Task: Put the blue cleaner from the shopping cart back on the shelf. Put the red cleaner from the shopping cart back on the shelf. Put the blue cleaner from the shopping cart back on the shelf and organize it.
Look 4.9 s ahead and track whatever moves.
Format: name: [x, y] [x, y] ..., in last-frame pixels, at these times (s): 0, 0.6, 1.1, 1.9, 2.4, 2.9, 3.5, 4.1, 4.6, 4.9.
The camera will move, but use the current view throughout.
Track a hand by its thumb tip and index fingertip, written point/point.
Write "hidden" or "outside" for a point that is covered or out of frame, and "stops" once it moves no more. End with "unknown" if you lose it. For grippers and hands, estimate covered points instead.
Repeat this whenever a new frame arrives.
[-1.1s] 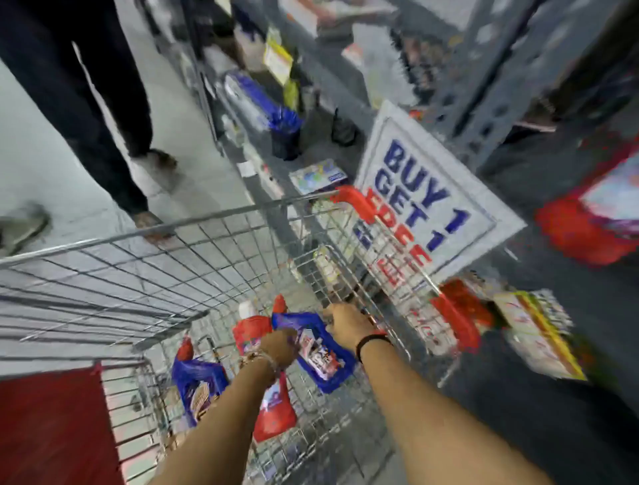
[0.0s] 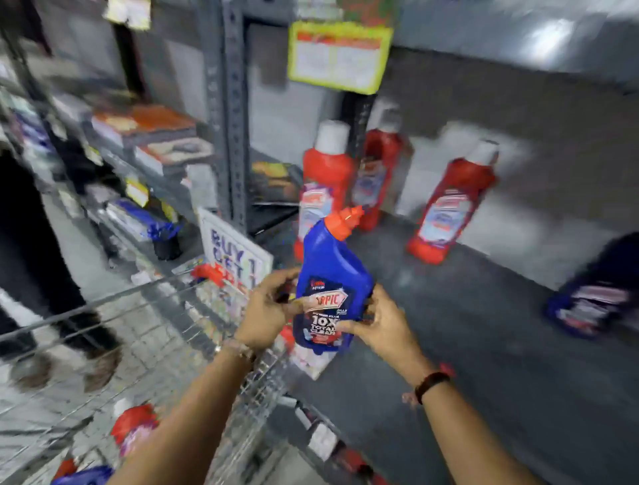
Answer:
blue Harpic cleaner bottle: [332, 290] [601, 354] hidden hidden hidden [606, 348] stops
red Harpic cleaner bottle: [136, 431] [136, 431] [136, 431] [156, 427] [245, 290] [443, 258] [432, 267] stops
blue Harpic cleaner bottle: [84, 476] [84, 476] [84, 476] [84, 476] [84, 476] [84, 476] [84, 476] outside [100, 445] [197, 339]
left hand: [323, 307]/[317, 276] [570, 362]/[559, 326] [197, 343]/[190, 335] [155, 423]/[140, 414] [258, 303]/[241, 268] [452, 274]/[437, 234] [207, 320]/[193, 300] outside [99, 444]/[82, 435] [193, 350]/[178, 328]
right hand: [343, 330]/[357, 291] [581, 390]/[634, 363] [242, 331]/[245, 314] [163, 449]/[172, 423] [260, 328]/[261, 294] [427, 290]/[447, 267] [278, 316]/[280, 297] outside/[127, 484] [124, 469]/[134, 436] [212, 382]/[225, 338]

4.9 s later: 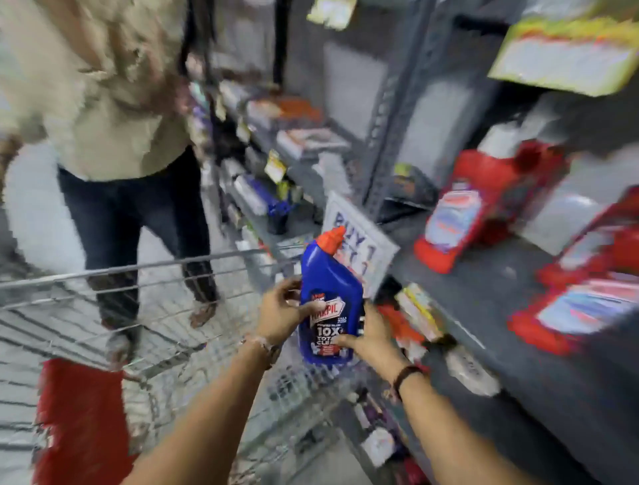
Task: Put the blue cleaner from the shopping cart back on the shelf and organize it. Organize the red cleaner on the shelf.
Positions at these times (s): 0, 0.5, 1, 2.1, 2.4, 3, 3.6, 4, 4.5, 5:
red Harpic cleaner bottle: [584, 305] [584, 305] [584, 305] [584, 305] [584, 305] [584, 305] [584, 305] [584, 305] [584, 305] [599, 289]
blue Harpic cleaner bottle: [330, 302] outside outside outside outside outside stops
left hand: [326, 311]/[317, 288] outside outside outside outside outside outside outside outside/[638, 402] [534, 338]/[531, 311]
right hand: [331, 344]/[345, 310] outside outside outside outside outside outside outside outside [548, 347]/[568, 329]

